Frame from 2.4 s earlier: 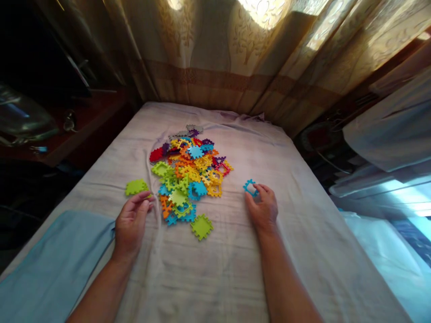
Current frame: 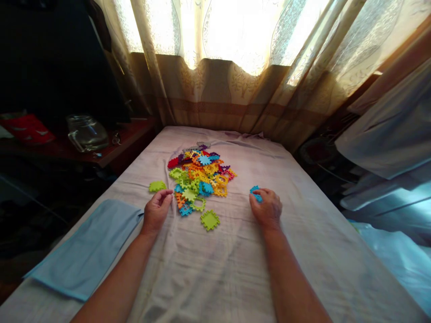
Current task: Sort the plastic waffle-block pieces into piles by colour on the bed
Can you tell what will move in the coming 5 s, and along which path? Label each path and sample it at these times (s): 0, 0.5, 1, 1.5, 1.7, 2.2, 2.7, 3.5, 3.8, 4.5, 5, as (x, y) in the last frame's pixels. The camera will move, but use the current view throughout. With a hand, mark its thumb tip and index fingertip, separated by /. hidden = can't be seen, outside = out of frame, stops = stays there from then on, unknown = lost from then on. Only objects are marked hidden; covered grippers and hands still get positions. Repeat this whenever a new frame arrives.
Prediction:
blue waffle block: (186, 210) (183, 211) (191, 203) (265, 192) (263, 194) (261, 194) (261, 194) hidden hidden hidden hidden
blue open-frame waffle block: (205, 189) (205, 189) (205, 189) (205, 189) (205, 189) (205, 189) (206, 190) (262, 191) (256, 190) (261, 192) hidden
blue open-frame waffle block: hidden hidden hidden hidden hidden hidden hidden (207, 196) (207, 196) (210, 195) (257, 188)
left hand: (171, 195)/(171, 191) (181, 202)/(182, 197) (181, 202)/(182, 197) (181, 202)/(181, 198) (180, 202)/(181, 198) (179, 201)/(179, 194) (185, 207)/(185, 193) (183, 204)/(185, 197) (182, 203)/(185, 199) (184, 204)/(187, 202) (180, 202)/(181, 193)
right hand: (251, 195)/(251, 194) (185, 219)/(184, 213) (197, 205)/(193, 206) (273, 188)/(271, 190) (273, 190)/(270, 192) (216, 191)/(215, 187) (211, 187)/(209, 187) (270, 190)/(268, 189) (256, 185)/(253, 185) (208, 198)/(209, 199) (264, 186)/(262, 185)

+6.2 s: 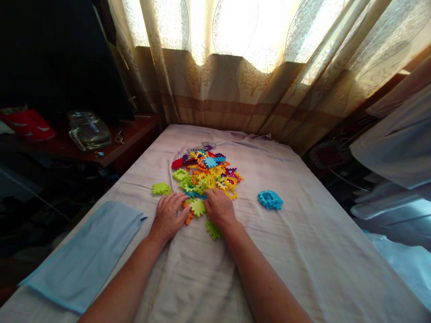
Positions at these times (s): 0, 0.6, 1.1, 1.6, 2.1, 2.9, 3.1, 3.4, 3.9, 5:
blue open-frame waffle block: (198, 196) (202, 201) (215, 199) (209, 196) (239, 189) (265, 198) (265, 198) (265, 198) hidden hidden
solid blue waffle block: (189, 194) (189, 194) (189, 194) (189, 194) (189, 194) (189, 194) (189, 194) (189, 194) (191, 204) (276, 205)
solid lime green waffle block: (197, 207) (197, 207) (197, 207) (199, 215) (194, 237) stops
left hand: (187, 207)/(188, 199) (188, 208)/(187, 196) (188, 208)/(187, 198) (191, 210)/(191, 195) (192, 212)/(191, 209) (183, 204)/(185, 197) (183, 202)/(186, 196) (187, 202)/(187, 202) (179, 205)/(177, 206) (202, 230)/(205, 207)
right hand: (206, 200)/(203, 194) (209, 204)/(209, 202) (221, 194)/(219, 197) (215, 191)/(213, 196) (245, 184)/(243, 186) (266, 188)/(263, 189) (251, 188)/(248, 189) (265, 185)/(261, 186) (253, 183)/(248, 184) (276, 197)/(271, 197)

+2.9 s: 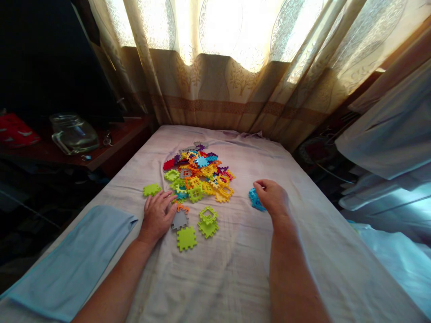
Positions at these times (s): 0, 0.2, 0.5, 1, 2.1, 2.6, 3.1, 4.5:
solid blue waffle block: (181, 194) (181, 194) (181, 194) (175, 200) (264, 201) (265, 204) stops
left hand: (175, 204)/(177, 198) (176, 202)/(179, 196) (179, 202)/(179, 203) (171, 206)/(169, 207) (195, 230)/(197, 207) (185, 197)/(184, 190) (169, 187)/(171, 187) (168, 188)/(172, 189)
right hand: (256, 185)/(254, 186) (242, 185)/(239, 187) (254, 182)/(252, 183) (242, 181)/(239, 182) (266, 194)/(261, 194) (262, 185)/(257, 184) (197, 163)/(203, 160) (209, 162)/(209, 157)

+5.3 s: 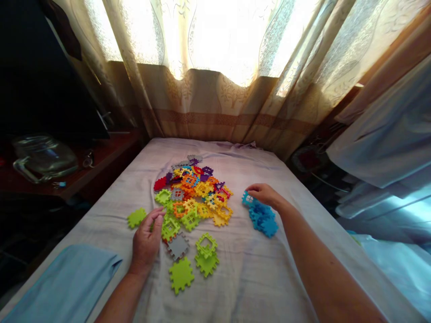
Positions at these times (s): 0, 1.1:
right hand: (249, 194)/(245, 194) (195, 186)/(195, 187)

